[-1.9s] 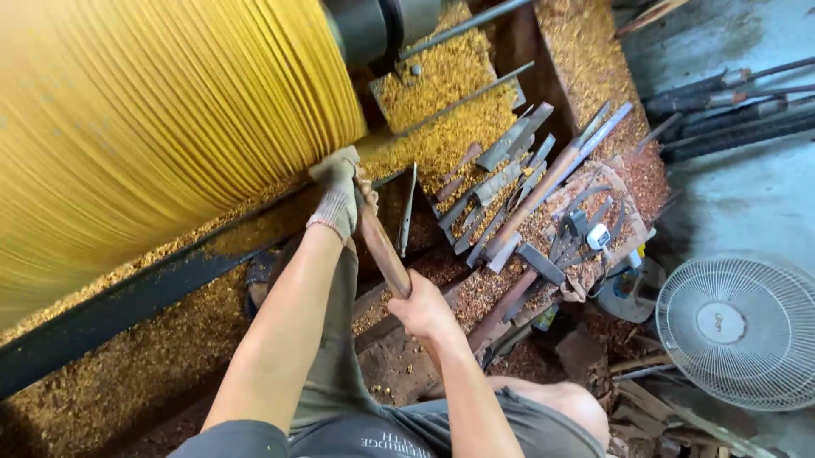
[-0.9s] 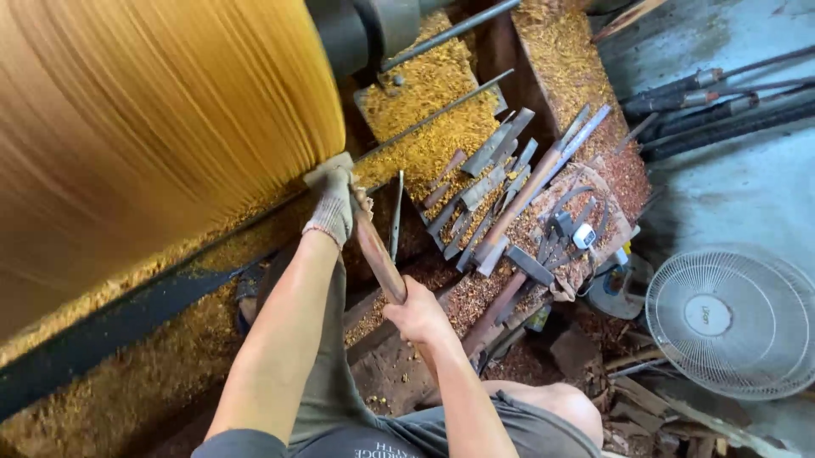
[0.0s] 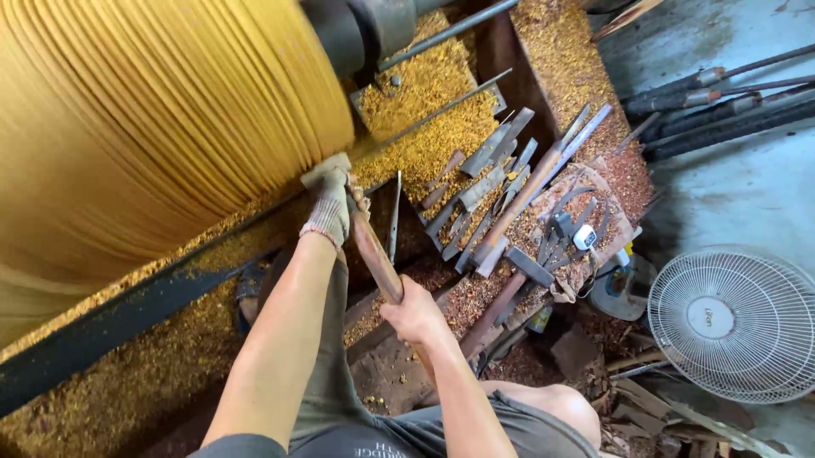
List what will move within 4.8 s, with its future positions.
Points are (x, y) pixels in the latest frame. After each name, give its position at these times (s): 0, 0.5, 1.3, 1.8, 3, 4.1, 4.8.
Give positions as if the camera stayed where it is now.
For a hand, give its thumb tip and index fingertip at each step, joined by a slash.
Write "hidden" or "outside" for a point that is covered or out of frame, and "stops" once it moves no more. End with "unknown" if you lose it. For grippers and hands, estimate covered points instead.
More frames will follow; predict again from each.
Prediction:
long wooden-handled turning chisel: (379, 266) (377, 266) (375, 268) (384, 261) (380, 259) (386, 252) (388, 249)
left hand: (347, 171)/(350, 183) (344, 172)/(349, 183) (338, 172)/(343, 188) (352, 162)/(350, 180) (348, 162)/(349, 176) (358, 160)/(357, 174) (361, 143)/(360, 168)
right hand: (383, 307)/(391, 292) (381, 308)/(389, 293) (380, 310)/(389, 291) (387, 303)/(392, 288) (384, 302)/(391, 287) (388, 295)/(396, 280) (391, 293)/(399, 279)

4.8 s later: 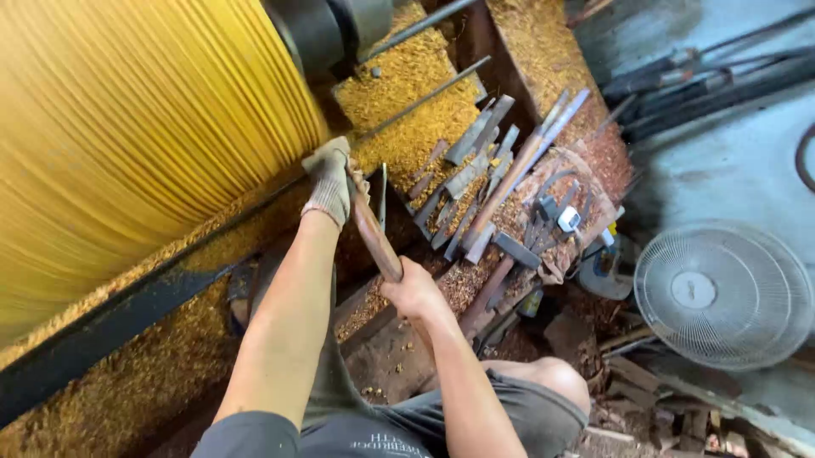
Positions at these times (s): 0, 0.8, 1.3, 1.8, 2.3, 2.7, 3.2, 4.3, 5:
long wooden-handled turning chisel: (378, 246) (381, 249) (381, 250) (386, 252) (385, 250) (385, 247) (380, 254) (373, 253) (358, 261)
left hand: (344, 143)/(345, 168) (351, 153)/(351, 170) (349, 162)/(350, 168) (353, 159)/(356, 172) (348, 149)/(347, 176) (350, 147)/(354, 168) (350, 168)/(350, 176) (338, 166)/(339, 176) (313, 173)/(314, 188)
right hand: (384, 288)/(391, 274) (386, 292)/(394, 275) (385, 291)/(393, 277) (390, 291)/(396, 279) (392, 290)/(397, 274) (391, 286)/(397, 269) (386, 295)/(393, 282) (380, 292)/(388, 278) (370, 304)/(375, 288)

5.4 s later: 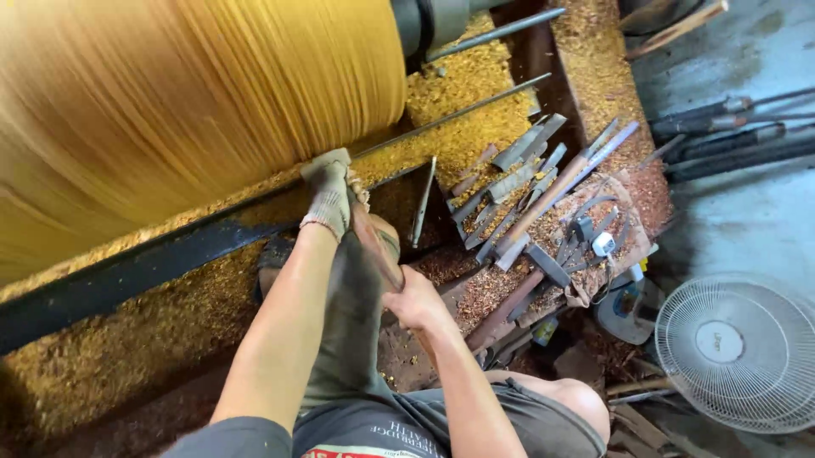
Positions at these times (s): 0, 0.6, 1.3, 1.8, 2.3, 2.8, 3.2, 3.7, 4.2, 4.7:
long wooden-handled turning chisel: (378, 256) (369, 263) (357, 268) (355, 270) (350, 272) (346, 271) (342, 271) (339, 272) (332, 274) (333, 276)
left hand: (346, 160)/(345, 178) (324, 164)/(331, 180) (305, 179)/(310, 196) (306, 176)/(310, 192) (298, 183)/(301, 198) (292, 181)/(297, 197) (288, 183)/(293, 198) (284, 190)/(290, 201) (272, 195)/(277, 209) (273, 197)/(279, 201)
right hand: (384, 297)/(390, 279) (375, 304)/(377, 287) (366, 311)/(369, 293) (363, 314)/(366, 294) (360, 316)/(363, 292) (358, 315)/(361, 295) (356, 316)/(361, 296) (354, 318)/(357, 299) (350, 318)/(355, 291) (349, 319)/(355, 291)

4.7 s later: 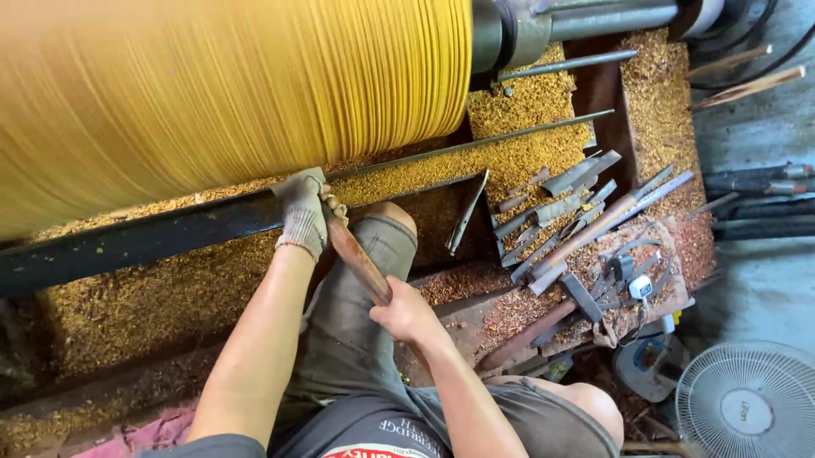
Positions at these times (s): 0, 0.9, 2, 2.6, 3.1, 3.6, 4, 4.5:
long wooden-handled turning chisel: (363, 268) (373, 269) (397, 261) (404, 265) (392, 269) stops
left hand: (319, 184)/(324, 189) (334, 179)/(337, 189) (377, 165)/(380, 179) (380, 171)/(383, 183) (365, 177)/(364, 188) stops
right hand: (374, 312)/(382, 287) (380, 313)/(384, 296) (393, 303)/(397, 294) (398, 305)/(402, 296) (386, 309)/(395, 299) stops

